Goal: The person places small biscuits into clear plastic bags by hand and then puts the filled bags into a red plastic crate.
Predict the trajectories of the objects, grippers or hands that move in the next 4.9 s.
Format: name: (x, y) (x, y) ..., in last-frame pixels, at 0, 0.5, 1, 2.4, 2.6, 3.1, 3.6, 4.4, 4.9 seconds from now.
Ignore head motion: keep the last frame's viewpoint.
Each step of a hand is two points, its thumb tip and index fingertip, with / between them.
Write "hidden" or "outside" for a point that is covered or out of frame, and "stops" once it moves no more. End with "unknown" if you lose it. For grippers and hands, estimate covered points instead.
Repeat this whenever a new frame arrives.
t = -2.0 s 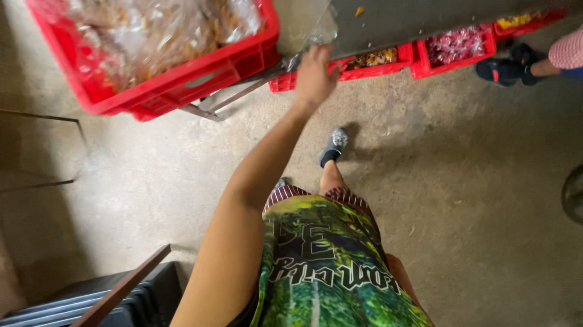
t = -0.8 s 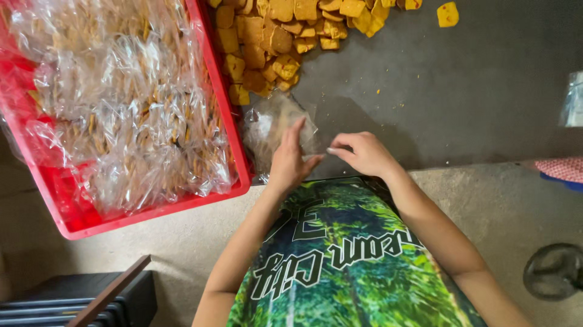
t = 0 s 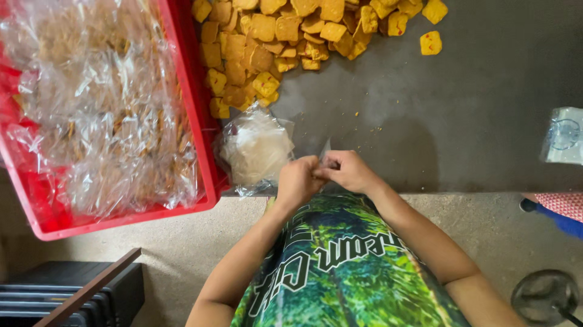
clear plastic bag: (324, 159) (328, 139) (277, 163) (291, 164) (285, 159) (299, 161) (298, 161) (320, 142) (312, 127)
stack of yellow biscuits: hidden hidden hidden (401, 59) (397, 108) (392, 121) (385, 124) (335, 141) (315, 135)
left hand: (322, 170)/(310, 173) (314, 151)/(323, 135) (265, 179)/(266, 155) (276, 181)/(282, 159) (267, 179)/(270, 156) (279, 175)/(285, 152) (280, 175)/(286, 153) (317, 159)/(315, 133) (325, 171)/(334, 138)
right hand: (320, 169)/(328, 166) (349, 126)/(352, 117) outside (397, 62)/(409, 59) (396, 114)/(404, 100) (394, 128)/(407, 120) (384, 134)/(393, 119) (340, 147)/(347, 129) (330, 133)/(340, 124)

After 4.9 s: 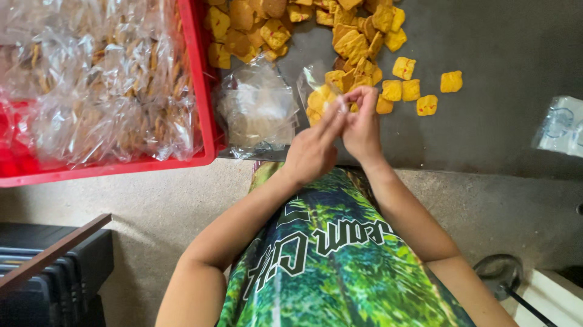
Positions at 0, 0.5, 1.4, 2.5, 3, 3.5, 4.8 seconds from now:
clear plastic bag: (319, 93) (314, 105) (318, 101) hidden hidden hidden hidden
stack of yellow biscuits: (321, 103) (318, 112) (297, 108) hidden hidden hidden hidden
clear plastic bag: hidden hidden hidden hidden hidden (259, 100) (299, 127)
left hand: (326, 144)/(344, 107) (306, 111)/(295, 73) (295, 107)/(296, 86) unknown
right hand: (336, 103)/(350, 92) (321, 112)/(334, 114) (344, 101)/(352, 104) (374, 119)/(376, 117) (336, 128)/(342, 120) (305, 127)/(311, 117) (321, 116)/(321, 105)

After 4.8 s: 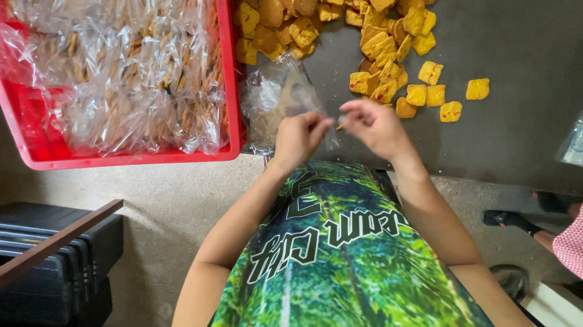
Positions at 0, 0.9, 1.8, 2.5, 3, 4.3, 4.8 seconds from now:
clear plastic bag: (323, 125) (287, 115) (304, 123) (331, 84) (330, 94) hidden hidden
stack of yellow biscuits: hidden hidden outside (341, 98) (333, 103) hidden hidden
left hand: (328, 121)/(321, 128) (272, 136)/(274, 108) (290, 141)/(295, 112) (331, 106)/(329, 70) (329, 126)/(333, 81) unknown
right hand: (346, 116)/(347, 106) (382, 65)/(368, 29) outside (331, 104)/(342, 82) (325, 99)/(342, 65) (351, 131)/(361, 119) (379, 129)/(386, 122)

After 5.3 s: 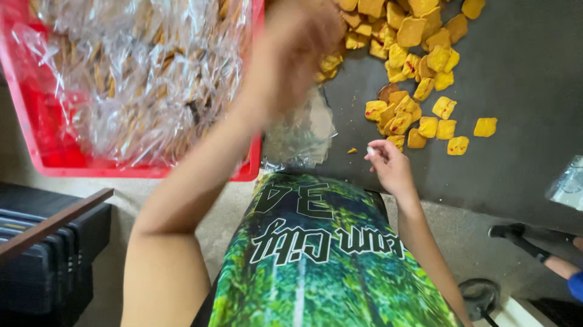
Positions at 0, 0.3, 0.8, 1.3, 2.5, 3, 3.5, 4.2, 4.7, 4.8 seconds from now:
clear plastic bag: hidden (302, 122) (317, 135) (323, 136) (338, 149) (354, 149) (362, 139) (355, 152) (358, 157) (361, 159)
stack of yellow biscuits: hidden hidden hidden hidden hidden (458, 159) (455, 144) (451, 151) (475, 138) (471, 134)
left hand: (332, 103)/(343, 87) (322, 146)/(321, 133) (328, 143)/(324, 141) (321, 145)/(315, 124) (328, 145)/(323, 145) (351, 153)/(345, 151) (342, 154)/(355, 136) (332, 156)/(344, 135) (328, 160)/(335, 138) (332, 159)/(339, 137)
right hand: (369, 153)/(369, 146) (350, 160)/(351, 151) (334, 153)/(335, 134) (335, 120)/(340, 120) (352, 122)/(360, 116) (363, 157)/(368, 158) (427, 132)/(446, 132) (428, 154)/(447, 149) (454, 141)/(466, 134) (447, 141)/(454, 129)

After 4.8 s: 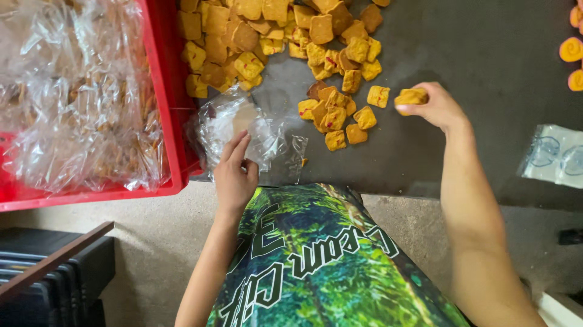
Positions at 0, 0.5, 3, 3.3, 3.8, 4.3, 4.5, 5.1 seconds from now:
stack of yellow biscuits: (411, 98) (330, 105) hidden hidden hidden hidden hidden hidden
clear plastic bag: hidden hidden hidden (274, 149) (271, 150) (302, 141) (309, 146) (295, 145)
left hand: (248, 161)/(249, 136) (262, 158)/(266, 127) (108, 27)/(84, 9) (265, 168)/(264, 150) (270, 163)/(269, 124) (279, 148)/(278, 143) (285, 152)/(284, 152) (272, 148)/(265, 150)
right hand: (401, 110)/(409, 95) (332, 114)/(343, 94) (312, 141)/(318, 135) (293, 147)/(302, 132) (283, 154)/(283, 149) (332, 126)/(332, 128) (333, 126)/(335, 126) (311, 147)/(329, 150)

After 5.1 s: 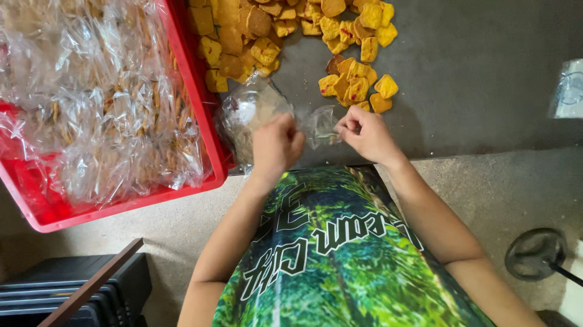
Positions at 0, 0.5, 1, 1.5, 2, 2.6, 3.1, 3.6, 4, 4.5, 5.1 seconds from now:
clear plastic bag: (321, 127) (303, 118) (291, 116) (291, 116) (294, 118) (293, 117) (286, 116) (313, 98) (312, 90) (290, 105) (308, 94)
stack of yellow biscuits: (386, 86) (384, 84) (376, 102) (378, 109) (355, 108) (343, 130) (365, 40) (335, 95) (319, 102) (293, 109) (301, 108)
left hand: (298, 133)/(291, 136) (284, 141)/(292, 115) (274, 140)/(278, 114) (275, 140)/(278, 114) (277, 140)/(280, 113) (277, 137)/(279, 110) (274, 142)/(270, 115) (308, 117)/(310, 91) (305, 126)/(307, 89) (306, 148)/(308, 104) (285, 105)/(266, 93)
right hand: (336, 128)/(355, 129) (367, 89)/(395, 75) (374, 107)/(384, 86) (376, 111)/(387, 100) (350, 113)/(359, 106) (341, 127)/(350, 115) (359, 42)/(374, 40) (343, 100)/(352, 86) (310, 112)/(327, 97) (299, 99)/(311, 71) (322, 93)/(320, 98)

